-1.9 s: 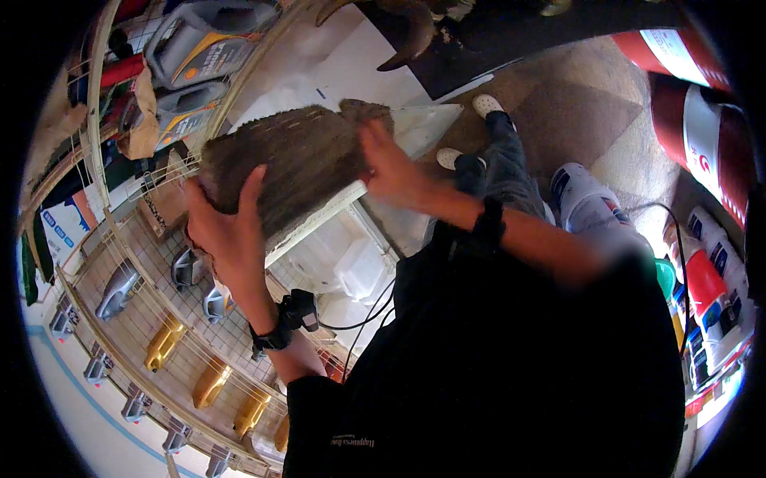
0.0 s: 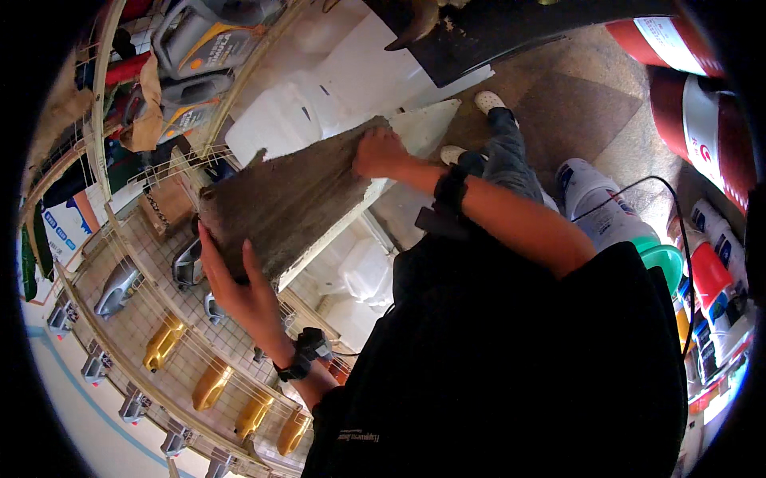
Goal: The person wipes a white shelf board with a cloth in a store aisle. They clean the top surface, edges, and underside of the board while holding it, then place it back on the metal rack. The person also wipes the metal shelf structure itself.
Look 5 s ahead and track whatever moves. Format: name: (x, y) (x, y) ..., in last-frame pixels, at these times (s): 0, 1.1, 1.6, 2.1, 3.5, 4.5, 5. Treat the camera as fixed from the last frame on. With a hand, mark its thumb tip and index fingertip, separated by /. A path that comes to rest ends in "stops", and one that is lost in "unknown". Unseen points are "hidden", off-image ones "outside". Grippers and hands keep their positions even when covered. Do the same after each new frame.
brown cleaning cloth: (293, 201) (315, 194) (340, 182) (337, 187) (362, 155) (292, 149) (296, 151)
white shelf board: (365, 191) (375, 204) (393, 182) (370, 208) (305, 275) (327, 191) (335, 188)
small black box with labels: hidden hidden hidden hidden (363, 91) (429, 18) (437, 17)
left hand: (243, 243)/(201, 223) (243, 225)/(232, 203) (282, 216)/(239, 169) (282, 212)/(246, 198) (269, 174)/(242, 169) (251, 149)/(234, 148) (252, 153)/(235, 151)
right hand: (357, 160)/(367, 142) (390, 139)/(395, 142) (401, 132)/(409, 134) (404, 140)/(406, 137) (445, 125)/(447, 120) (452, 49)/(470, 29) (467, 49)/(467, 23)

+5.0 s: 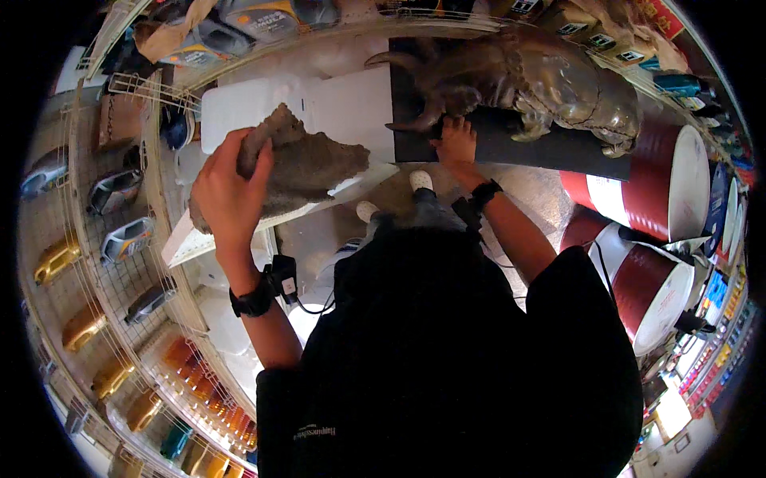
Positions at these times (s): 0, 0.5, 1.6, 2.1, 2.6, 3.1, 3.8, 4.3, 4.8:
brown cleaning cloth: (297, 165) (302, 173) (292, 170) (291, 170) (294, 175) (300, 179) (293, 190) stops
white shelf board: (309, 208) (306, 216) (286, 217) (285, 219) (285, 223) (290, 229) (286, 237) stops
small black box with labels: (440, 129) (445, 136) (427, 162) (446, 161) (461, 144) (462, 138) (458, 133) (472, 122) (454, 132)
left hand: (265, 145)/(252, 133) (271, 149)/(257, 138) (269, 147)/(256, 136) (270, 146)/(256, 134) (273, 147)/(261, 137) (276, 153)/(263, 140) (276, 156)/(260, 141) (276, 152)/(260, 136) (282, 157)/(266, 138)
right hand: (436, 142)/(450, 122) (448, 146)/(449, 124) (465, 163)/(446, 153) (457, 165)/(458, 155) (471, 144)/(473, 137) (465, 146)/(474, 123) (470, 144)/(473, 127) (478, 141)/(473, 130) (454, 161)/(453, 150)

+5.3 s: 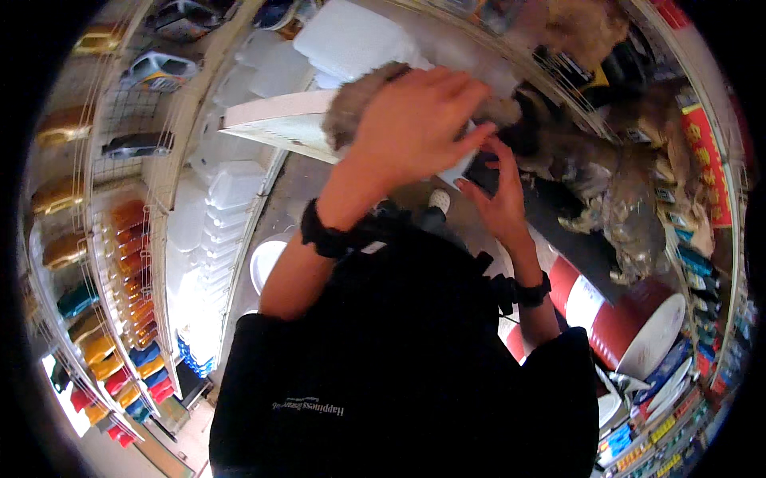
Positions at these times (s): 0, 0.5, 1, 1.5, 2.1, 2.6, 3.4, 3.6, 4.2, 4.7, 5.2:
brown cleaning cloth: (365, 102) (434, 119) (443, 108) (443, 55) (271, 42) (359, 89) (350, 126) (376, 63) (386, 158) (440, 100) (368, 153)
white shelf board: (293, 125) (285, 136) (299, 139) (321, 117) (288, 98) (347, 66) (355, 76) (384, 131) (391, 94) (365, 55) (351, 72)
left hand: (479, 125)/(479, 91) (332, 108)/(321, 71) (292, 74)/(297, 78) (291, 58)/(305, 43) (303, 45)/(310, 35) (307, 63)/(325, 26) (302, 47)/(304, 31) (306, 33)/(310, 26) (297, 16)/(304, 8) outside outside
right hand: (464, 178)/(484, 141) (466, 135)/(476, 107) (491, 96)/(533, 86) outside outside (369, 127)/(382, 129) (353, 110)/(363, 97) (319, 65)/(343, 43) (372, 139)/(392, 136) (392, 90)/(427, 87) (355, 144)/(366, 143)

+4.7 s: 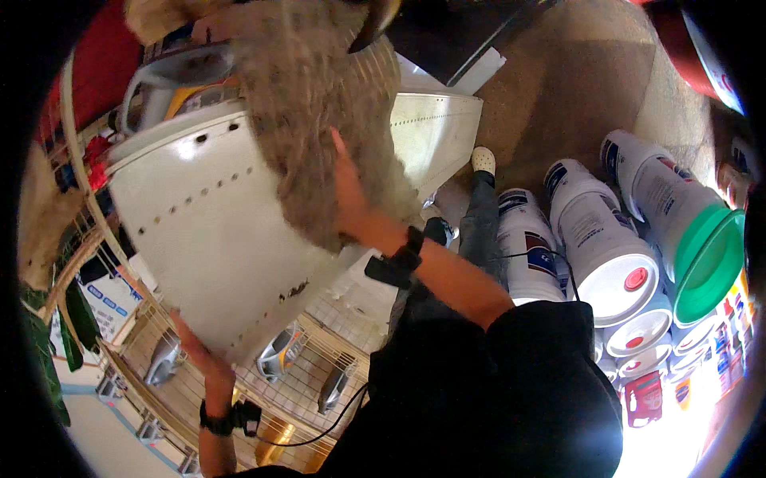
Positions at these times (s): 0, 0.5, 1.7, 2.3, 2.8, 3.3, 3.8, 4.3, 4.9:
brown cleaning cloth: (323, 125) (422, 180) (442, 147) (283, 194) (370, 219) (285, 195) (420, 209) (402, 156) (374, 246)
white shelf board: (269, 215) (313, 197) (301, 208) (368, 169) (284, 182) (328, 222) (341, 183) (376, 304) (396, 333)
left hand: (179, 344)/(175, 305) (173, 342)/(181, 318) (166, 361)/(182, 331) (153, 351)/(167, 310) (169, 317)/(158, 296) (169, 280)/(174, 244) (269, 348)/(258, 302) (311, 383)/(289, 339) (330, 379)/(312, 366)
right hand: (308, 190)/(301, 149) (406, 195)/(411, 179) (407, 167)/(413, 150) (301, 245)/(282, 231) (340, 232)/(339, 216) (277, 245)/(262, 238) (394, 180)/(385, 161) (356, 144)/(341, 86) (338, 245)/(326, 200)

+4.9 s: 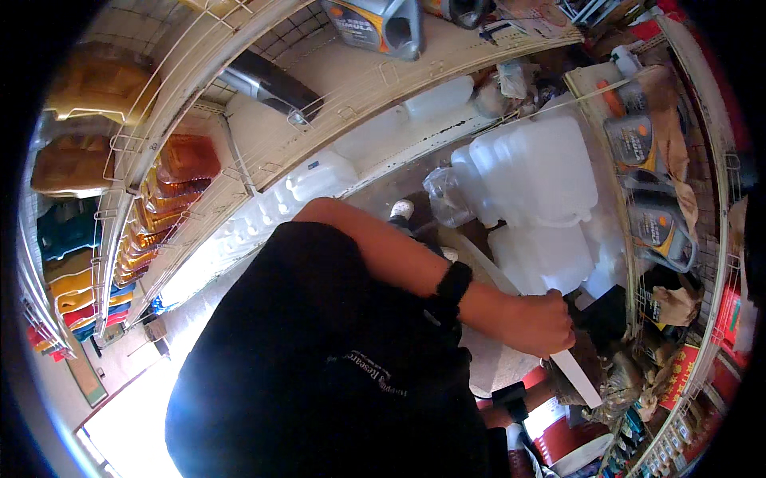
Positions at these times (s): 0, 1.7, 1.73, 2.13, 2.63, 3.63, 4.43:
brown cleaning cloth: (574, 368) (560, 363) (562, 358) (556, 322) hidden hidden (534, 460)
white shelf board: (515, 347) (558, 346) (563, 342) (541, 282) (512, 265) (557, 419) (547, 439)
left hand: (546, 350)/(556, 329) (559, 339)/(580, 330) (561, 332)/(583, 323) (513, 251)/(532, 230) (471, 219)/(486, 208) (538, 410)/(554, 404) (552, 444)/(564, 436)
right hand: (581, 354)/(590, 345) (555, 367)/(560, 356) (560, 363)/(564, 353) (548, 324)/(549, 309) unknown

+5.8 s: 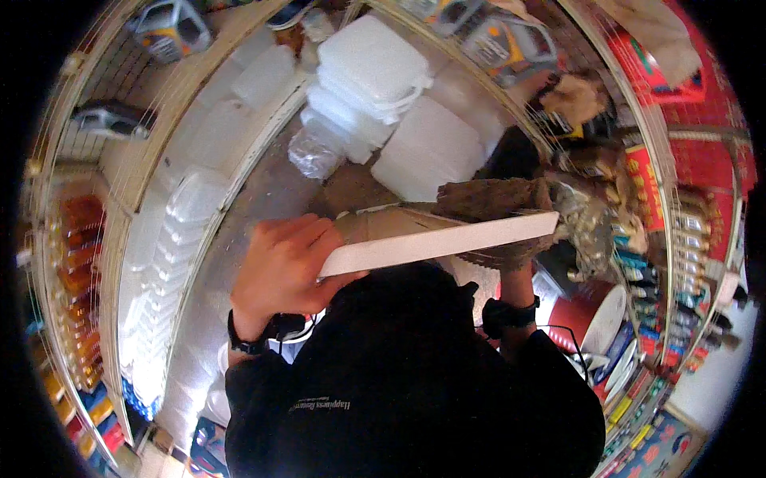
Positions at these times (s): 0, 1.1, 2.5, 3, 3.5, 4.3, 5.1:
brown cleaning cloth: (497, 217) (509, 216) (341, 21) (199, 40) (206, 64) (210, 53) (244, 35)
white shelf board: (425, 233) (427, 222) (115, 49) (77, 111) (135, 110) (153, 98) (128, 103)
left hand: (357, 272)/(329, 252) (338, 246)/(319, 220) unknown
right hand: (538, 208)/(528, 184) (552, 208)/(543, 190) outside (190, 17)/(180, 29) (190, 44)/(193, 39) (195, 46)/(197, 36) (228, 42)/(238, 27)

